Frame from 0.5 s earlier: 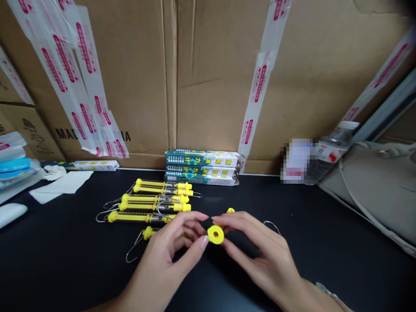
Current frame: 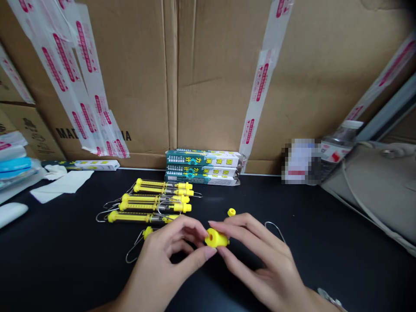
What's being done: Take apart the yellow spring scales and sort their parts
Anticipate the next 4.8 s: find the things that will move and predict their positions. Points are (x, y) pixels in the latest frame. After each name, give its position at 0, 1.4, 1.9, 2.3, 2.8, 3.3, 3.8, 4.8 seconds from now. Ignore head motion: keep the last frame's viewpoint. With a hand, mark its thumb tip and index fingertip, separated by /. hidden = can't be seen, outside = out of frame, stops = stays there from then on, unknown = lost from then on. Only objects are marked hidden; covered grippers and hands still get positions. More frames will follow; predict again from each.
large yellow flanged cap: (216, 238) (206, 235) (202, 235) (203, 237) (210, 253) (206, 249) (208, 250) (200, 229)
small yellow nut: (231, 212) (231, 212) (231, 212) (231, 212) hidden hidden hidden (222, 231)
left hand: (214, 247)/(207, 241) (211, 237)/(201, 233) (208, 236)/(203, 227) (212, 244)/(210, 227) (222, 261)/(216, 256) (217, 254)/(211, 253) (219, 254)/(209, 252) (209, 231)/(207, 220)
right hand: (223, 246)/(211, 226) (222, 247)/(217, 251) (248, 202)/(242, 203) (233, 218)/(227, 211) (229, 245)/(225, 258) (229, 232)/(226, 250) (225, 227)/(222, 243) (221, 237)/(213, 229)

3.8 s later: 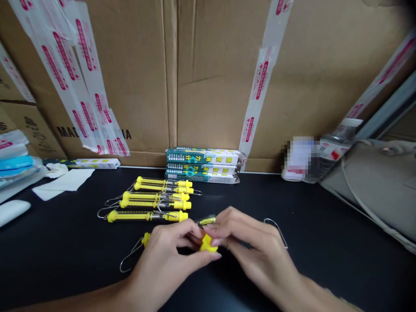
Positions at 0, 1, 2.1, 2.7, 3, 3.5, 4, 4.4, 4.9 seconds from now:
large yellow flanged cap: (208, 245) (201, 225) (196, 220) (199, 221) (201, 225) (216, 231) (214, 247) (220, 225) (244, 188)
small yellow nut: hidden (222, 227) (237, 201) stops
left hand: (219, 249)/(209, 247) (209, 226)/(207, 216) (200, 207)/(200, 210) (206, 217)/(199, 215) (209, 219)/(201, 217) (215, 230)/(213, 228) (220, 245)/(199, 245) (220, 238)/(203, 246) (218, 237)/(203, 246)
right hand: (225, 222)/(222, 237) (220, 233)/(213, 224) (233, 233)/(217, 227) (234, 245)/(209, 227) (229, 243)/(203, 233) (219, 229)/(228, 233) (210, 249)/(200, 241) (219, 234)/(214, 217) (244, 188)/(239, 186)

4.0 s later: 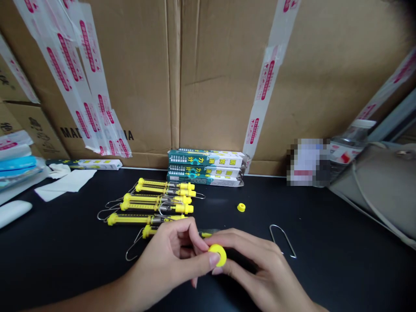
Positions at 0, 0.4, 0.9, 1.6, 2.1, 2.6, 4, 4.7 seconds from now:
large yellow flanged cap: (217, 256) (223, 231) (248, 192) (245, 196) (249, 190) (247, 194) (232, 211) (233, 209)
small yellow nut: (241, 207) (241, 207) (241, 207) (241, 207) (241, 207) (241, 207) (224, 214) (227, 216)
left hand: (224, 255)/(201, 253) (223, 247)/(205, 255) (221, 246)/(205, 254) (219, 249)/(208, 258) (218, 251)/(207, 259) (218, 252)/(207, 260) (222, 217)/(217, 200) (217, 216)/(219, 202)
right hand: (213, 258)/(202, 249) (222, 241)/(217, 223) (248, 192)/(243, 190) (245, 195)/(238, 197) (248, 190)/(247, 187) (247, 191)/(239, 186) (239, 209)/(241, 211) (244, 203)/(242, 205)

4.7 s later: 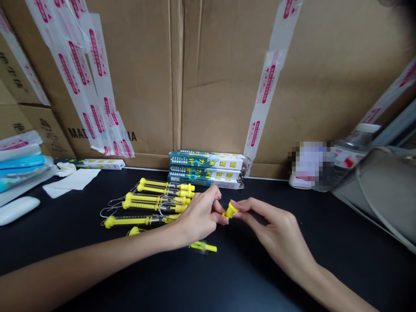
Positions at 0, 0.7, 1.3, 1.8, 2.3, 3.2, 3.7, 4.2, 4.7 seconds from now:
large yellow flanged cap: (231, 210) (246, 193) (288, 167) (251, 185) (229, 206) (239, 207) (236, 216) (233, 212) (234, 201)
small yellow nut: (225, 217) (231, 207) (229, 202) (219, 195) (217, 198) hidden hidden hidden (215, 199)
left hand: (215, 217)/(217, 203) (240, 213)/(237, 200) (239, 207)/(231, 198) (225, 198)/(226, 194) (225, 201)/(227, 199) (227, 205)/(228, 205) (227, 196)/(228, 209) (236, 190)/(235, 205) (241, 200)/(239, 200)
right hand: (242, 204)/(240, 206) (247, 194)/(242, 195) (280, 175)/(275, 171) (240, 204)/(245, 208) (227, 217)/(228, 212) (231, 224)/(229, 205) (236, 223)/(233, 207) (237, 219)/(241, 204) (272, 237)/(263, 222)

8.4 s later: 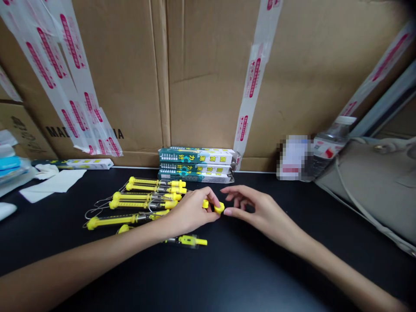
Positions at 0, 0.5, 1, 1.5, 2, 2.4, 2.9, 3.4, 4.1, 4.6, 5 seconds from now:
large yellow flanged cap: (219, 208) (221, 204) (227, 206) (229, 205) (229, 205) (229, 205) (229, 205) (229, 205) (229, 205) (226, 208) (227, 215)
small yellow nut: (205, 204) (207, 204) (205, 193) (204, 182) (213, 201) (211, 206) stops
small metal clip: (201, 230) (201, 230) (201, 230) (218, 214) (232, 202) (242, 193) hidden hidden hidden hidden (247, 231)
left hand: (222, 217)/(218, 209) (214, 210)/(219, 201) (207, 183)/(207, 181) (211, 183)/(205, 176) (213, 205)/(218, 196) (213, 210)/(221, 199) (215, 214)/(224, 200) (216, 214)/(223, 203) (217, 213)/(224, 204) (211, 213)/(222, 203) (214, 214)/(221, 204)
right hand: (224, 208)/(221, 194) (225, 206)/(221, 203) (233, 206)/(224, 196) (190, 230)/(177, 234) (209, 233)/(198, 237) (244, 195)/(234, 181) (242, 203)/(228, 188) (239, 205)/(229, 196) (231, 213)/(226, 201) (228, 214)/(223, 207) (248, 236)/(235, 226)

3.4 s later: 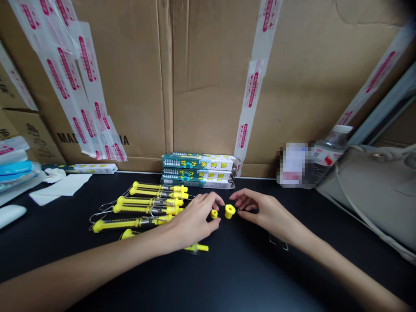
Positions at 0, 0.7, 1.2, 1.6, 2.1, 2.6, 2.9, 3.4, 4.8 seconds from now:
large yellow flanged cap: (229, 211) (229, 211) (227, 214) (228, 221) (228, 221) (229, 210) (222, 203) (202, 199) (202, 199)
small yellow nut: (214, 213) (214, 214) (213, 213) (213, 214) (214, 215) (212, 214) (208, 215) (206, 219) (206, 219)
uncapped yellow spring scale: (186, 247) (186, 247) (186, 247) (186, 247) (186, 247) (186, 247) (186, 247) (186, 247) (169, 244)
left hand: (217, 220)/(224, 209) (218, 218)/(225, 209) (212, 218)/(223, 209) (215, 220)/(222, 210) (213, 218)/(222, 212) (210, 217)/(218, 208) (207, 219)/(214, 214) (196, 219)/(201, 217) (180, 248)/(180, 241)
right hand: (239, 211)/(230, 202) (232, 218)/(227, 207) (229, 220)/(224, 213) (249, 243)/(236, 232) (225, 228)/(223, 211) (231, 213)/(222, 207) (223, 204)/(215, 191) (211, 201)/(207, 190) (202, 225)/(197, 213)

